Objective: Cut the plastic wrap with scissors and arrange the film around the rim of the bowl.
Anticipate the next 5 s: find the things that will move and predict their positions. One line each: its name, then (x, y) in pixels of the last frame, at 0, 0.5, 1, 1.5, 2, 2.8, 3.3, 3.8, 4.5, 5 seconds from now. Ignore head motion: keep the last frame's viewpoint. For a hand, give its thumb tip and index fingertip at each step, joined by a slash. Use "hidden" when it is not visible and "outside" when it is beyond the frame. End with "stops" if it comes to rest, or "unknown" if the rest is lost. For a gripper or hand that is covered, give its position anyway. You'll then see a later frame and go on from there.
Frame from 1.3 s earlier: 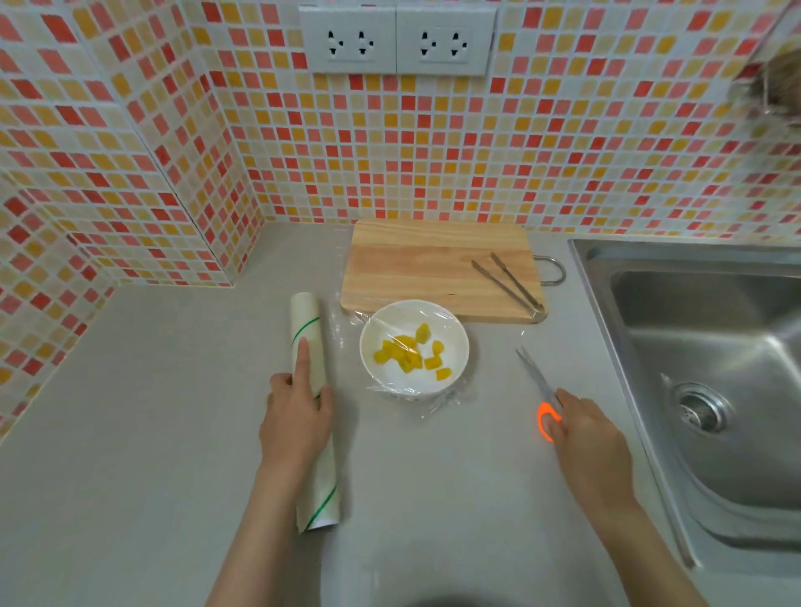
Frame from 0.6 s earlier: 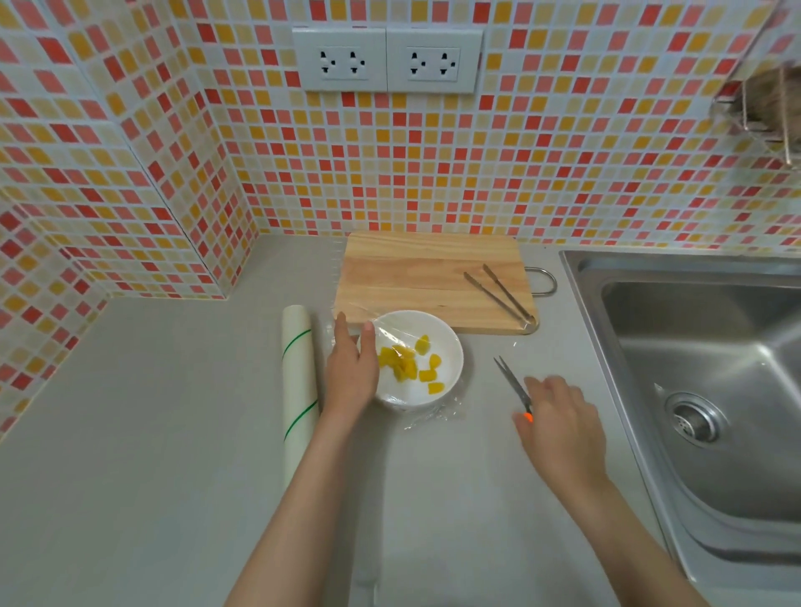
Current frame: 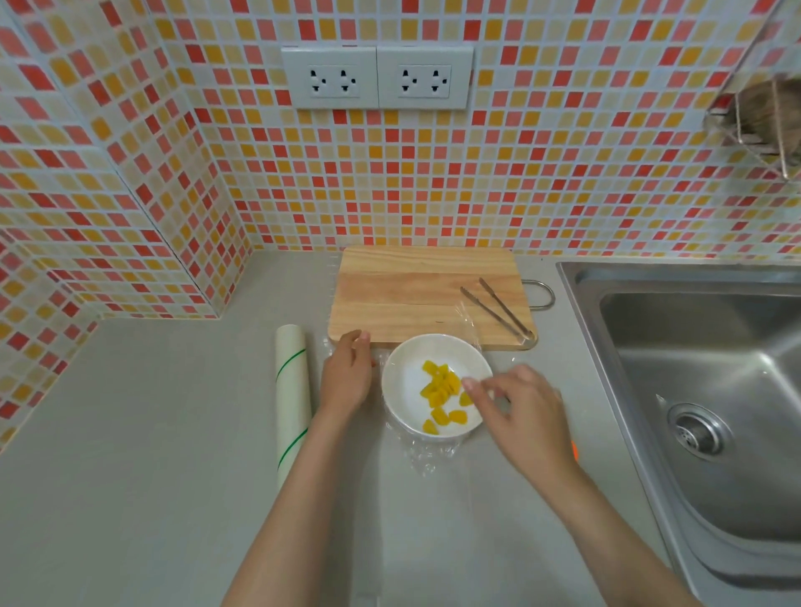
white bowl of yellow fruit pieces: (437, 386) (429, 390) (431, 392) (437, 393) (435, 390) (443, 412) (438, 407) (436, 395) (435, 395) (433, 401)
sheet of clear plastic wrap: (433, 393) (427, 396) (430, 398) (436, 400) (434, 396) (443, 412) (438, 407) (436, 395) (435, 395) (433, 401)
left hand: (361, 332)/(367, 335) (384, 327)/(378, 321) (396, 348)/(393, 326) (374, 337)/(377, 319) (376, 358)/(380, 339) (378, 366)/(395, 352) (379, 376)/(406, 365) (381, 386)/(395, 367) (377, 384)/(385, 361) (365, 365)/(377, 352)
right hand: (467, 382)/(476, 392) (456, 333)/(440, 326) (485, 317)/(437, 325) (511, 323)/(479, 319) (494, 335)/(452, 332) (513, 378)/(496, 355) (509, 370)/(473, 364) (498, 374)/(458, 366) (493, 361)/(476, 340) (505, 360)/(488, 338)

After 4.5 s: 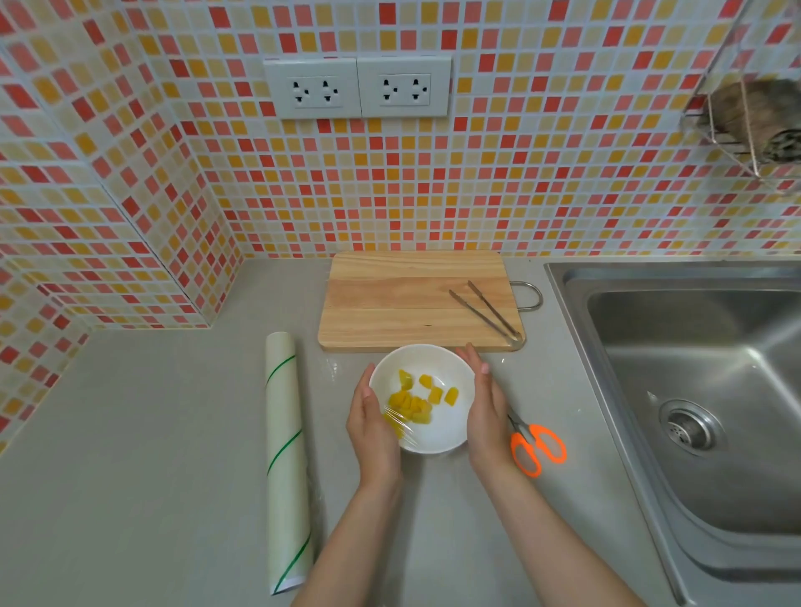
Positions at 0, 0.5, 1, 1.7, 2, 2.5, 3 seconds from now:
left hand: (365, 388)/(373, 365) (353, 370)/(366, 357) (355, 356)/(394, 350) (362, 365)/(386, 351) (364, 368)/(387, 354) (367, 375)/(387, 358) (367, 379)/(386, 360)
right hand: (479, 363)/(463, 342) (491, 361)/(474, 340) (477, 358)/(448, 342) (474, 368)/(463, 349) (474, 364)/(453, 345) (473, 362)/(447, 348) (472, 363)/(446, 350)

